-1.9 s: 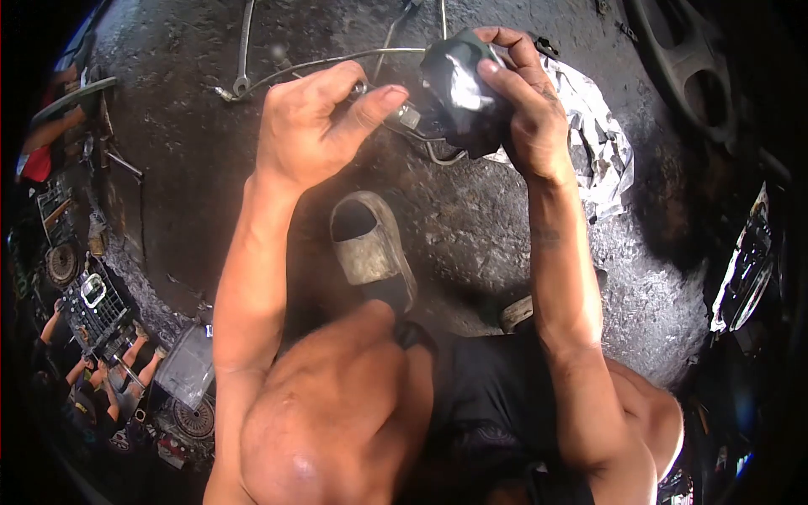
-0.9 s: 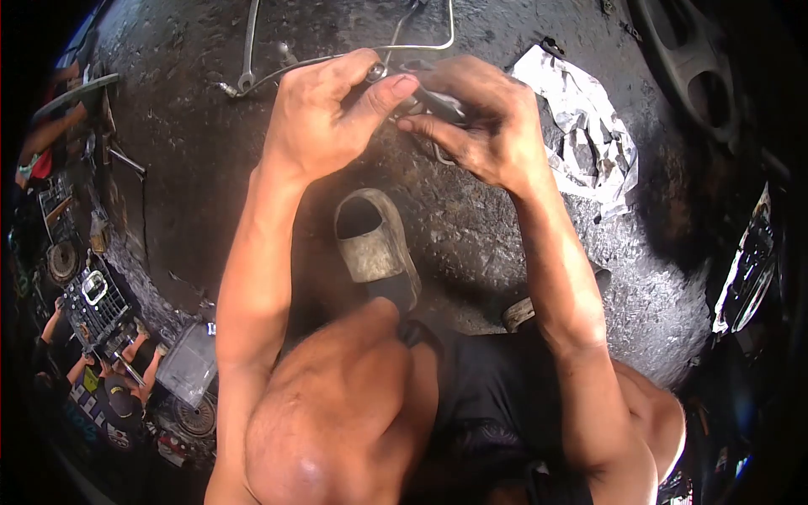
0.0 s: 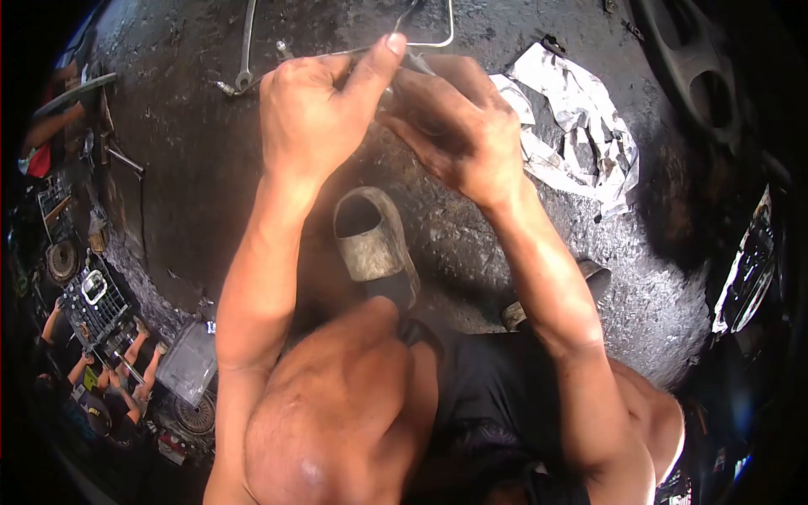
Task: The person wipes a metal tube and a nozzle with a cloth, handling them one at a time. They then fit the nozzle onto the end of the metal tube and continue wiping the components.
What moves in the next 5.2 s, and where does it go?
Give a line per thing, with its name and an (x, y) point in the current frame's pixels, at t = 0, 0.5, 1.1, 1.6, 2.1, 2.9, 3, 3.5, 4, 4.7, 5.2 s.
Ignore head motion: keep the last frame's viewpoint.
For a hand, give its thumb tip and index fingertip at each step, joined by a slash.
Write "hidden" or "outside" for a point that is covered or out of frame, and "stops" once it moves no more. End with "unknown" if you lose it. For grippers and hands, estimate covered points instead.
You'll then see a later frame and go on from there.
bent metal tube with end nuts: (389, 101) (395, 125) (403, 119) (406, 109) (413, 107) (438, 118) (436, 117) (396, 99) (415, 106) (358, 86) (420, 106)
grey-white rag with dark green trim: (436, 95) (432, 101) (440, 116) (471, 101) (464, 109) (481, 102) (485, 100) (439, 106) (456, 110) (444, 95) (467, 109)
left hand: (397, 44)/(362, 80) (404, 48)/(361, 68) (372, 37)/(353, 77) (364, 43)/(349, 78) (362, 53)/(351, 78) (391, 71)/(372, 70) (386, 71)/(370, 71) (370, 62)/(364, 70) (372, 66)/(370, 66) (387, 79)/(372, 88) (380, 85)/(372, 76)
right hand: (398, 121)/(409, 73) (422, 122)/(428, 102) (425, 93)/(427, 83) (430, 102)/(430, 94) (431, 97)/(433, 87) (484, 59)/(469, 52) (489, 65)/(475, 56) (437, 99)/(439, 84) (424, 119)/(427, 85) (444, 108)/(450, 79) (452, 108)/(454, 87)

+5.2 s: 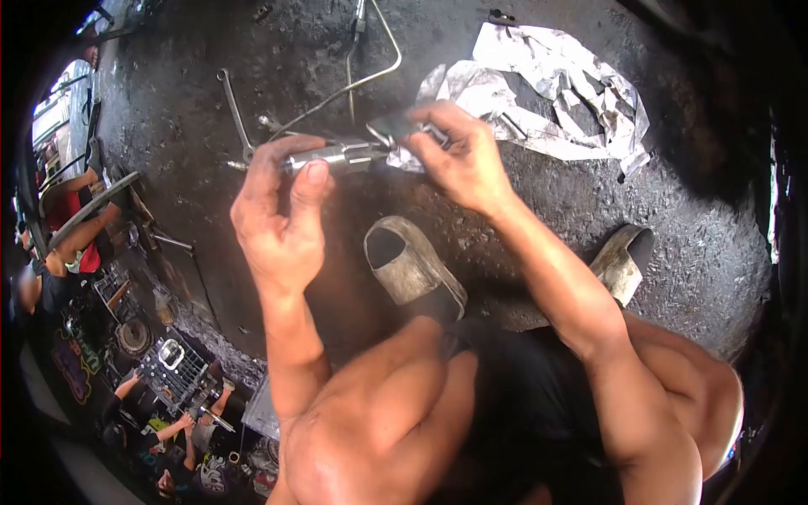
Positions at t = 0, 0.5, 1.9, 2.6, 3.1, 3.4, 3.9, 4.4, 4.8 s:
bent metal tube with end nuts: (360, 153) (342, 158) (322, 150) (364, 201) (381, 184) (392, 217) (390, 214) (385, 196) (385, 192)
grey-white rag with dark green trim: (423, 126) (394, 134) (363, 140) (411, 128) (467, 108) (393, 119) (426, 96) (441, 66) (413, 92)
left hand: (315, 153)/(312, 144) (322, 163)/(313, 142) (333, 161)/(302, 131) (352, 152)/(392, 128) (405, 152)/(392, 135) (411, 151)/(408, 131) (426, 165)/(418, 153) (434, 158)/(404, 129) (419, 147)/(401, 127)
right hand: (408, 132)/(404, 111) (392, 131)/(386, 113) (362, 159)/(352, 124) (360, 54)/(363, 39) outside/(443, 28) (381, 105)/(385, 70) (405, 75)/(415, 68) (412, 34)/(419, 43) (418, 111)/(389, 86)

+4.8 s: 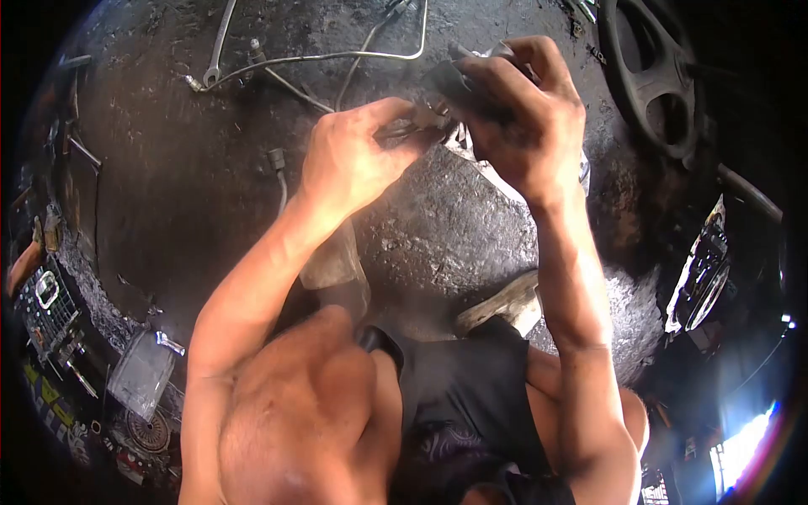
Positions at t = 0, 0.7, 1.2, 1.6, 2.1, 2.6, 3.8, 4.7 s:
bent metal tube with end nuts: (366, 164) (371, 187) (376, 186) (378, 195) (376, 197) (382, 197) (368, 127) (362, 140)
grey-white rag with dark green trim: (473, 88) (465, 108) (509, 95) (444, 96) (497, 113) (468, 88) (424, 128) (415, 129)
left hand: (423, 136)/(413, 110) (426, 143)/(415, 120) (411, 122)/(416, 121) (431, 155)/(430, 124) (417, 139)/(415, 121) (419, 140)/(428, 136) (419, 64)/(404, 76) (262, 214)/(287, 194)
right hand: (460, 105)/(462, 72) (432, 126)/(434, 83) (566, 64)/(511, 44) (408, 100)/(434, 88) (567, 70)/(515, 59) (470, 51)/(466, 64) (352, 172)/(352, 157) (411, 156)/(414, 133)

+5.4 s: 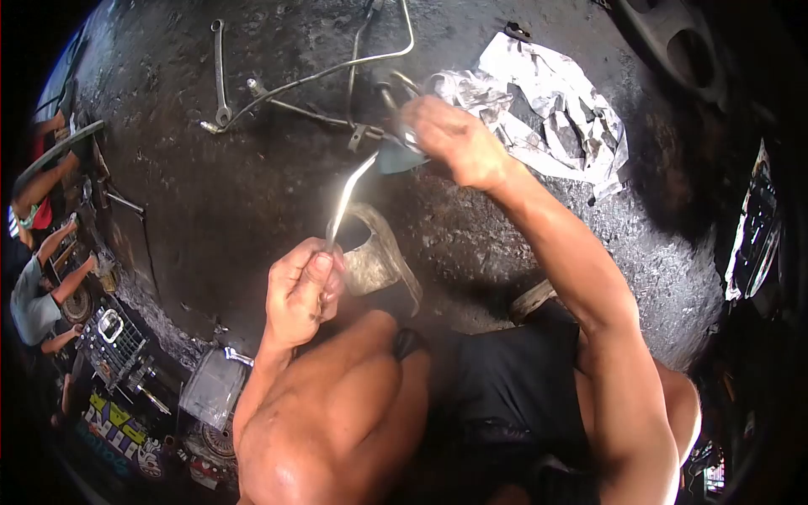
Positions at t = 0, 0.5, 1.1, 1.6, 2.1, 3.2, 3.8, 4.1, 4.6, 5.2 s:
bent metal tube with end nuts: (379, 145) (367, 133) (365, 123) (361, 124) (368, 111) (370, 113) (384, 112) (401, 112) (404, 121) (369, 127)
grey-white rag with dark green trim: (436, 116) (491, 113) (432, 131) (445, 115) (428, 128) (432, 94) (436, 109) (501, 100) (512, 97) (420, 132)
left hand: (325, 248)/(342, 264) (310, 230)/(328, 244) (323, 223)/(331, 239) (328, 218)/(332, 239) (322, 206)/(328, 226) (327, 203)/(333, 223) (335, 199)/(340, 220) (338, 200)/(345, 221) (324, 162)/(325, 171) (351, 158)/(362, 155)
right hand: (422, 144)/(405, 124) (519, 78)/(507, 66) (406, 136)/(413, 124) (379, 124)/(392, 111) (407, 130)/(418, 117) (419, 109)/(421, 100) (432, 125)/(436, 116) (539, 88)/(527, 76) (527, 72)/(520, 68) (428, 116)/(426, 120)

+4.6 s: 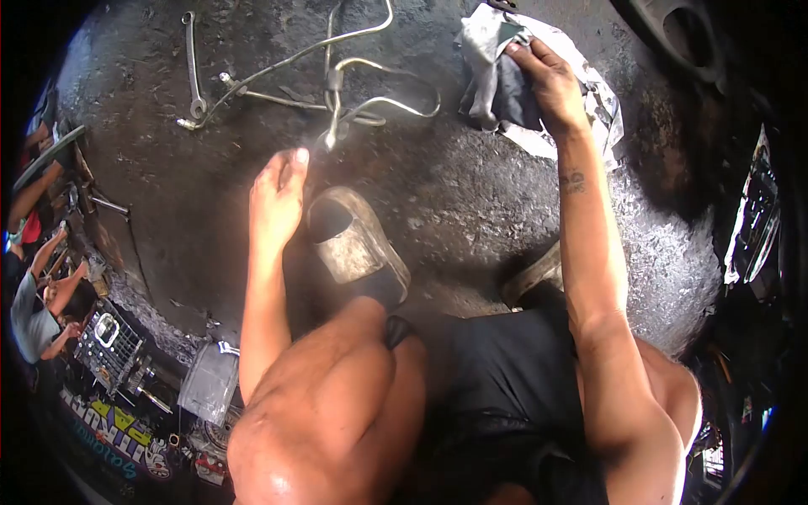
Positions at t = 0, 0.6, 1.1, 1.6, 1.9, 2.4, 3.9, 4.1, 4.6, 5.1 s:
bent metal tube with end nuts: (381, 98) (341, 107) (360, 68) (353, 68) (349, 70) (354, 94) (354, 88) (352, 85) (359, 88) (361, 103)
grey-white rag with dark green trim: (497, 69) (396, 109) (390, 112) (355, 120) (361, 123) (388, 132) (418, 107) (385, 111) (401, 103) (390, 102)
left hand: (298, 147)/(301, 156) (323, 141)/(336, 137) (329, 140)/(340, 148) (331, 142)/(343, 148) (334, 146)/(345, 153) (333, 142)/(345, 154) (350, 111)/(330, 87) (352, 116)/(338, 92) (358, 110)/(347, 85) (365, 113)/(355, 89)
right hand: (513, 43)/(505, 39) (404, 91)/(404, 96) (337, 108)/(348, 121) (365, 137)/(337, 123) (378, 139)/(343, 125) (402, 136)/(384, 134) (460, 60)/(444, 53) (379, 71)/(380, 70) (410, 56)/(400, 61) (380, 64)/(376, 77)

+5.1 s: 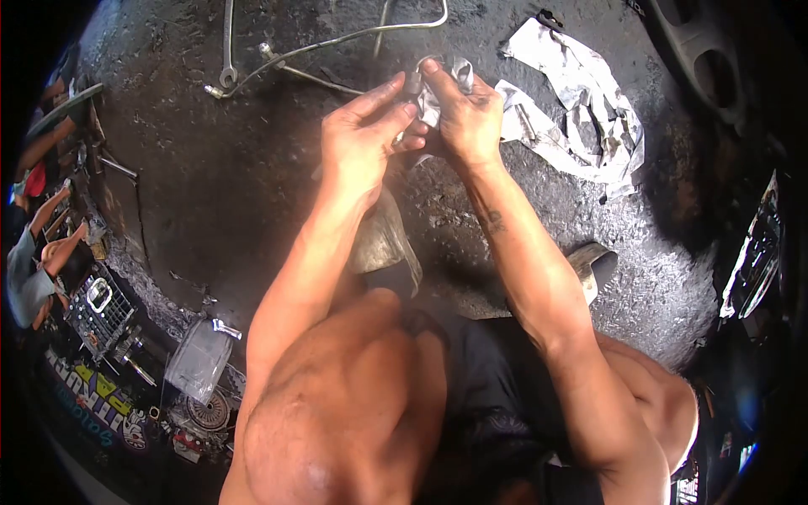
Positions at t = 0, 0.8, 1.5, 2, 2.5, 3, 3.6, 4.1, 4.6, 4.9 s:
bent metal tube with end nuts: (410, 95) (431, 70) (431, 107) (430, 142) (426, 203) (434, 172) (418, 176) (412, 174) (368, 154) (363, 168)
grey-white rag with dark green trim: (439, 98) (423, 117) (593, 49) (450, 81) (468, 86) (461, 82) (449, 107) (451, 107) (439, 111) (441, 168)
left hand: (415, 106)/(405, 80) (385, 95)/(400, 88) (400, 139)/(389, 116) (389, 142)/(387, 124) (393, 135)/(388, 133) (378, 148)/(391, 190) (382, 154)/(389, 188) (360, 157)/(373, 193) (370, 167)/(372, 185) (398, 188)/(407, 174)
right hand: (435, 60)/(428, 71) (405, 97)/(406, 114) (644, 38)/(622, 20) (443, 77)/(433, 80) (427, 161)/(420, 136) (421, 137)/(420, 129) (439, 182)/(407, 148) (418, 168)/(413, 148) (383, 142)/(397, 143) (419, 219)/(420, 200)

